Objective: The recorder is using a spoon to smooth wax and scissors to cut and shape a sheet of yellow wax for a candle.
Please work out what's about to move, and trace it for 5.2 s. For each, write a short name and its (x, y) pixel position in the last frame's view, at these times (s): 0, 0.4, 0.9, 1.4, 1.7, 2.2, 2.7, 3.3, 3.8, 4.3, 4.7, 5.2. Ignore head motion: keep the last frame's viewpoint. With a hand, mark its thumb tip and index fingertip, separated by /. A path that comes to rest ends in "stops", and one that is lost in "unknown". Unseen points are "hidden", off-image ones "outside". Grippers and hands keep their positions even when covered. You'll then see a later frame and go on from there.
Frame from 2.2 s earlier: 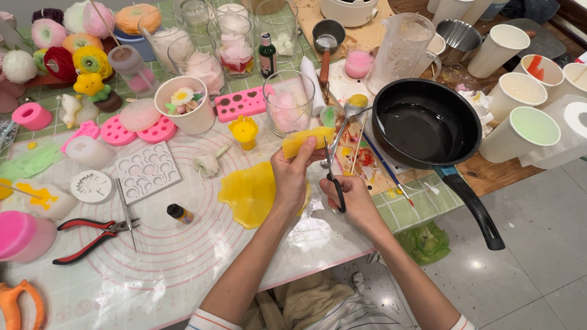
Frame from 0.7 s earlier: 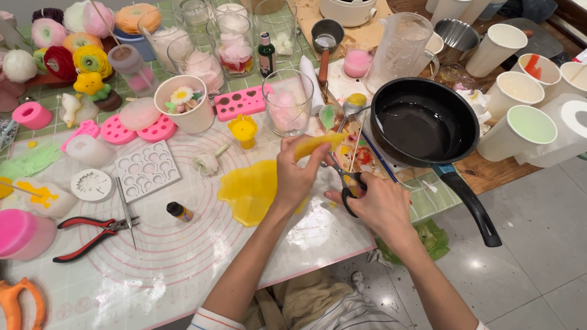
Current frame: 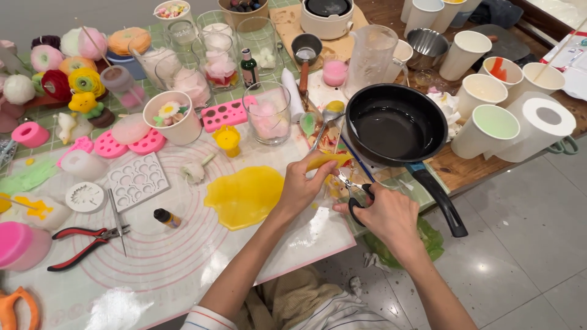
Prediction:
black-handled scissors: (349, 186) (355, 187) (365, 182) (330, 178) (318, 173) (315, 173) stops
yellow wax strip: (328, 159) (336, 156) (325, 141) (309, 134) (300, 140) (294, 143) stops
left hand: (333, 164)/(335, 161) (342, 159)/(344, 155) (328, 142)/(333, 142) (308, 136)/(316, 136) (302, 142)/(308, 141) (296, 146)/(302, 143) stops
right hand: (334, 210)/(373, 208) (339, 211)/(379, 211) (347, 204)/(383, 211) (326, 182)/(323, 201) (313, 175)/(314, 192) (302, 177)/(306, 186) (303, 179)/(308, 191) (304, 184)/(314, 199) (305, 183)/(310, 194) (305, 185)/(316, 200) (305, 187)/(315, 202) (304, 184)/(310, 197)

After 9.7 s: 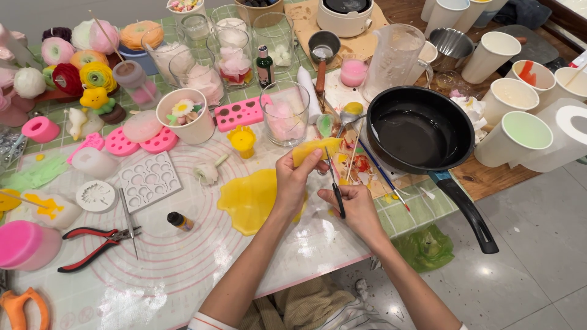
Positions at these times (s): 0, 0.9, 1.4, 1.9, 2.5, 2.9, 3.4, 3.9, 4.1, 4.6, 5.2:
black-handled scissors: (335, 183) (333, 184) (333, 184) (336, 186) (335, 183) (335, 185) (334, 184) (334, 184) (331, 182) (350, 185) (364, 194)
yellow wax strip: (316, 148) (317, 148) (317, 147) (319, 149) (318, 148) (319, 148) (319, 148) (316, 146) (303, 138) (338, 150) (320, 139)
left hand: (317, 151)/(322, 151) (315, 150)/(320, 150) (314, 148)/(319, 148) (316, 149)/(322, 150) (316, 149)/(321, 150) (315, 149)/(321, 150) (316, 149)/(322, 151) (313, 148)/(317, 149) (298, 141)/(305, 141) (330, 158)/(335, 152) (314, 145)/(323, 145)
right hand: (321, 192)/(334, 210) (321, 191)/(336, 209) (323, 191)/(334, 208) (325, 190)/(333, 206) (324, 192)/(335, 208) (323, 192)/(331, 206) (322, 191)/(333, 207) (320, 192)/(334, 208) (313, 199)/(343, 206) (334, 201)/(372, 200) (349, 209)/(377, 218)

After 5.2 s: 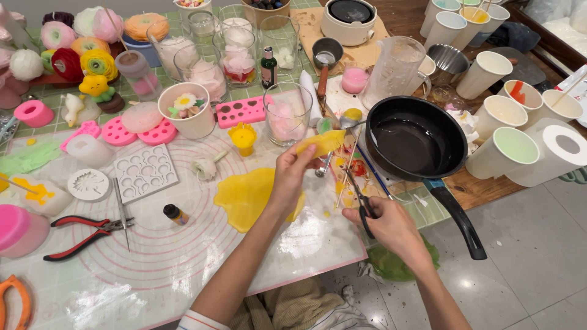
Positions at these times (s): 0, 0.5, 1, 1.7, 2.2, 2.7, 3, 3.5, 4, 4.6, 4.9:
black-handled scissors: (360, 199) (346, 190) stops
yellow wax strip: (321, 142) (331, 151) stops
left hand: (315, 148)/(323, 148) (326, 156)/(332, 157) (326, 158)/(331, 158) (324, 157)/(329, 158) stops
right hand: (345, 212)/(371, 223) (333, 197)/(342, 205) (333, 194)/(344, 205) (334, 197)/(347, 211) (332, 198)/(349, 212) (333, 197)/(345, 212) (331, 196)/(343, 208) (332, 198)/(348, 214) (330, 197)/(341, 210) stops

